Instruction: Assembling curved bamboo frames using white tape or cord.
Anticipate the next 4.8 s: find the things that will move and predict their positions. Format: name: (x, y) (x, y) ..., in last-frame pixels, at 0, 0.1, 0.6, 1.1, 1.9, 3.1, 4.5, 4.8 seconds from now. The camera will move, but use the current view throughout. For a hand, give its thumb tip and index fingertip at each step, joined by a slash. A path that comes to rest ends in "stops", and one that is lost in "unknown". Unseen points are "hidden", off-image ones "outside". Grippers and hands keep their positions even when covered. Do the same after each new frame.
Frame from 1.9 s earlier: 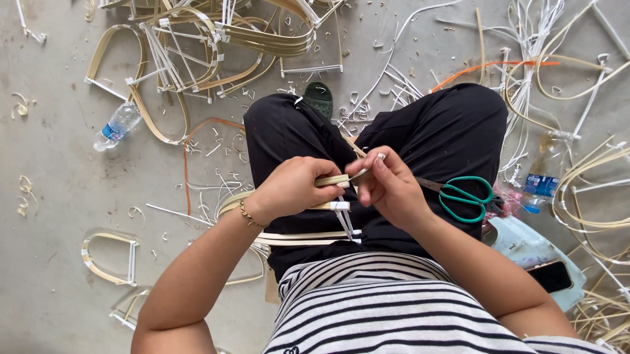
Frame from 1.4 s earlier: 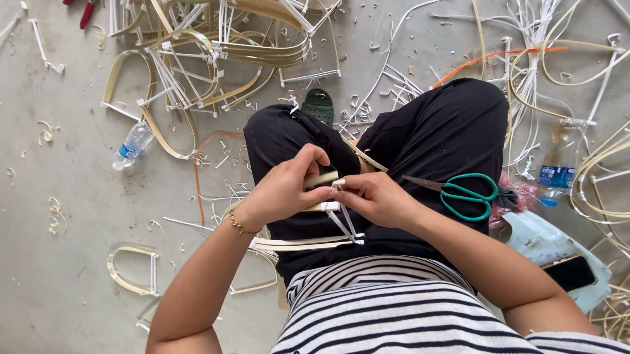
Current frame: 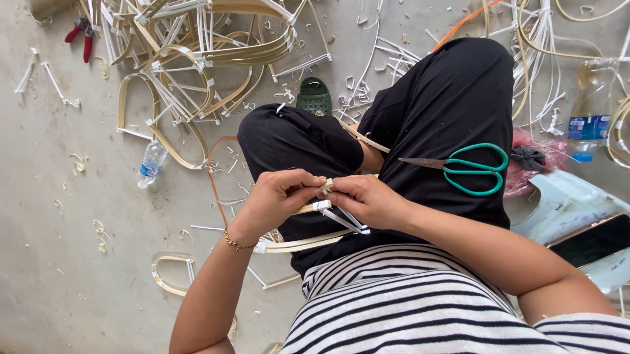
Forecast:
curved bamboo frame with white bindings: (300, 218) (301, 219) (296, 219) (289, 225) (295, 224) (293, 223) (293, 223) (289, 218)
left hand: (319, 190)/(320, 184) (318, 191)/(321, 183) (315, 182)/(323, 169) (321, 196)/(326, 186) (315, 188)/(315, 185) (312, 188)/(313, 184) (310, 187)/(311, 179) (293, 172)/(299, 167)
right hand: (328, 198)/(324, 196) (328, 198)/(327, 197) (354, 192)/(344, 186) (313, 177)/(334, 176) (313, 183)/(318, 191) (343, 174)/(336, 179) (332, 150)/(327, 156) (329, 184)/(325, 185)

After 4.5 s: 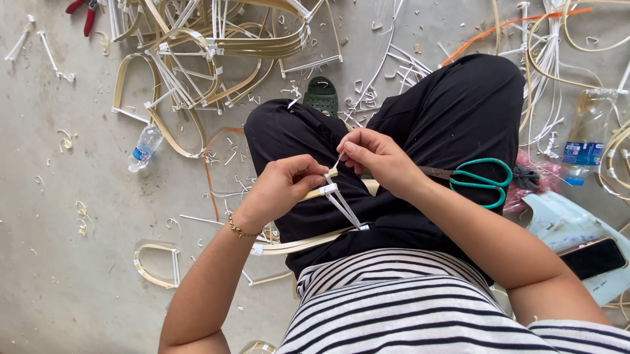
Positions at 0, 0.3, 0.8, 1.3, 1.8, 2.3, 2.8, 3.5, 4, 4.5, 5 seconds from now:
left hand: (322, 180)/(323, 173) (305, 164)/(311, 160) (319, 191)/(322, 181) (318, 203)/(323, 193) (316, 193)/(322, 184) (318, 164)/(324, 156) (326, 180)/(328, 173) (317, 200)/(315, 179) (318, 188)/(316, 171) (317, 179)/(314, 173) (307, 175)/(306, 166)
right hand: (348, 145)/(341, 151) (341, 179)/(336, 180) (327, 179)/(314, 187) (332, 192)/(319, 200) (323, 182)/(318, 182) (342, 183)/(339, 178) (335, 180)/(342, 176) (312, 161)/(319, 177) (315, 160)/(323, 174) (323, 157)/(326, 172) (335, 168)/(334, 183)

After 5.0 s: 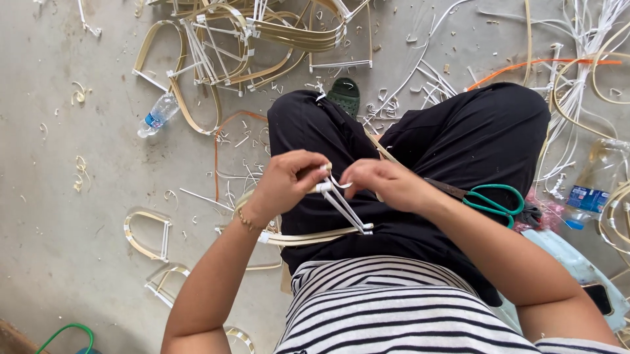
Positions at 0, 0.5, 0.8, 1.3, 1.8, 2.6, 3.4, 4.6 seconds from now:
curved bamboo frame with white bindings: (303, 210) (301, 212) (300, 214) (293, 216) (293, 217) (295, 218) (296, 222) (305, 212)
left hand: (325, 171)/(325, 162) (329, 185)/(330, 176) (338, 187)/(333, 180) (347, 189)/(341, 186) (349, 193)/(342, 178) (350, 194)/(339, 186) (354, 204)/(340, 208) (349, 179)/(348, 172)
right hand: (354, 169)/(349, 185) (356, 193)/(334, 189) (359, 192)/(350, 181) (357, 184)/(360, 169) (362, 184)/(358, 169) (359, 187)/(361, 173) (363, 190)/(365, 194) (367, 184)/(366, 178)

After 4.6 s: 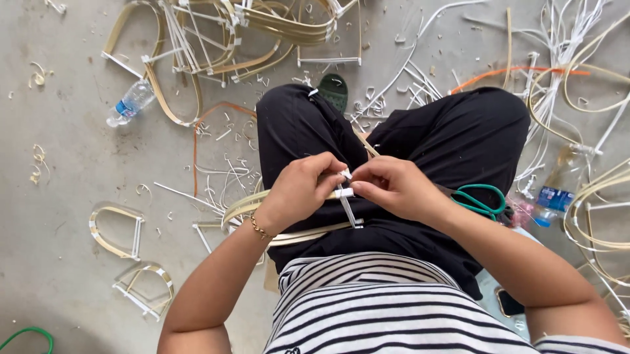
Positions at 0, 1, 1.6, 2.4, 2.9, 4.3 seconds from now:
curved bamboo frame with white bindings: (293, 211) (285, 210) (282, 219) (281, 224) (277, 225) (284, 224)
green-handled scissors: (472, 199) (472, 199) (472, 199) (472, 199) (447, 211) (415, 213)
left hand: (341, 178)/(339, 171) (356, 176)/(350, 165) (355, 199)/(335, 187) (353, 194)/(332, 184) (349, 208)/(331, 180) (335, 198)/(335, 176)
right hand: (358, 184)/(357, 178) (358, 176)/(371, 171) (348, 194)/(345, 186) (346, 200)/(346, 190) (443, 211)/(443, 187) (404, 231)/(405, 187)

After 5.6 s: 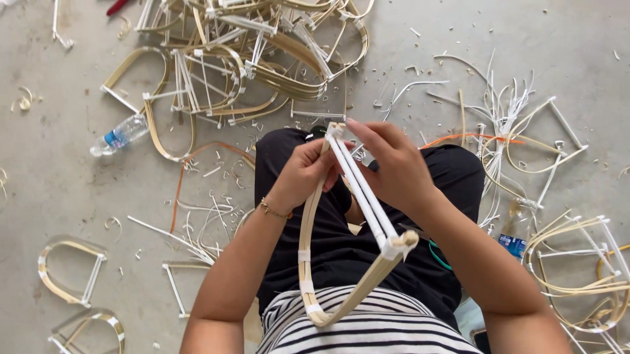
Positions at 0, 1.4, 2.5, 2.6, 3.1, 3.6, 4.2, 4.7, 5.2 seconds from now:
curved bamboo frame with white bindings: (349, 231) (337, 185) (315, 219) (314, 218) (315, 219) (328, 219) (316, 225) (336, 277) (338, 278)
red-handled pruning shears: hidden hidden hidden hidden hidden hidden (403, 239) (465, 245) (445, 199)
left hand: (335, 150)/(351, 149) (290, 159)/(314, 139) (351, 232)/(365, 218) (356, 235)/(366, 220) (367, 239)/(367, 226) (326, 162)/(334, 153) (356, 204)/(359, 187) (372, 211)/(385, 205) (370, 209)/(383, 199)
right hand: (352, 162)/(351, 126) (381, 155)/(365, 151) (377, 211)/(385, 231) (381, 222)/(386, 247) (376, 236)/(383, 260) (460, 249)/(456, 250) (402, 256)/(411, 251) (477, 257)/(481, 254) (438, 226)/(468, 191)

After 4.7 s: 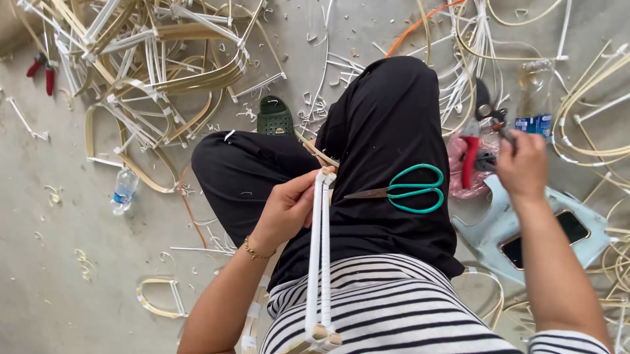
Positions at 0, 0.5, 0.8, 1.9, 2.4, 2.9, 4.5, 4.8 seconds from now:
curved bamboo frame with white bindings: (300, 280) (302, 280) (309, 283) (336, 286) (324, 271) (326, 254) (298, 157) (281, 172)
red-handled pruning shears: (482, 133) (412, 112) (446, 118) (404, 215) (393, 207) (398, 206) hidden hidden
left hand: (318, 187)/(332, 170) (309, 191)/(321, 169) (311, 192)/(323, 171) (358, 201)/(370, 197) (350, 193)/(362, 188) (353, 193)/(366, 189) (112, 197)/(95, 175) (128, 244)/(69, 230)
right hand: (501, 141)/(505, 134) (415, 150)/(438, 87) (446, 162)/(447, 131) (409, 255)/(399, 201) (399, 232)/(391, 201) (396, 240)/(392, 215) (463, 98)/(458, 80) (328, 185)/(317, 151)

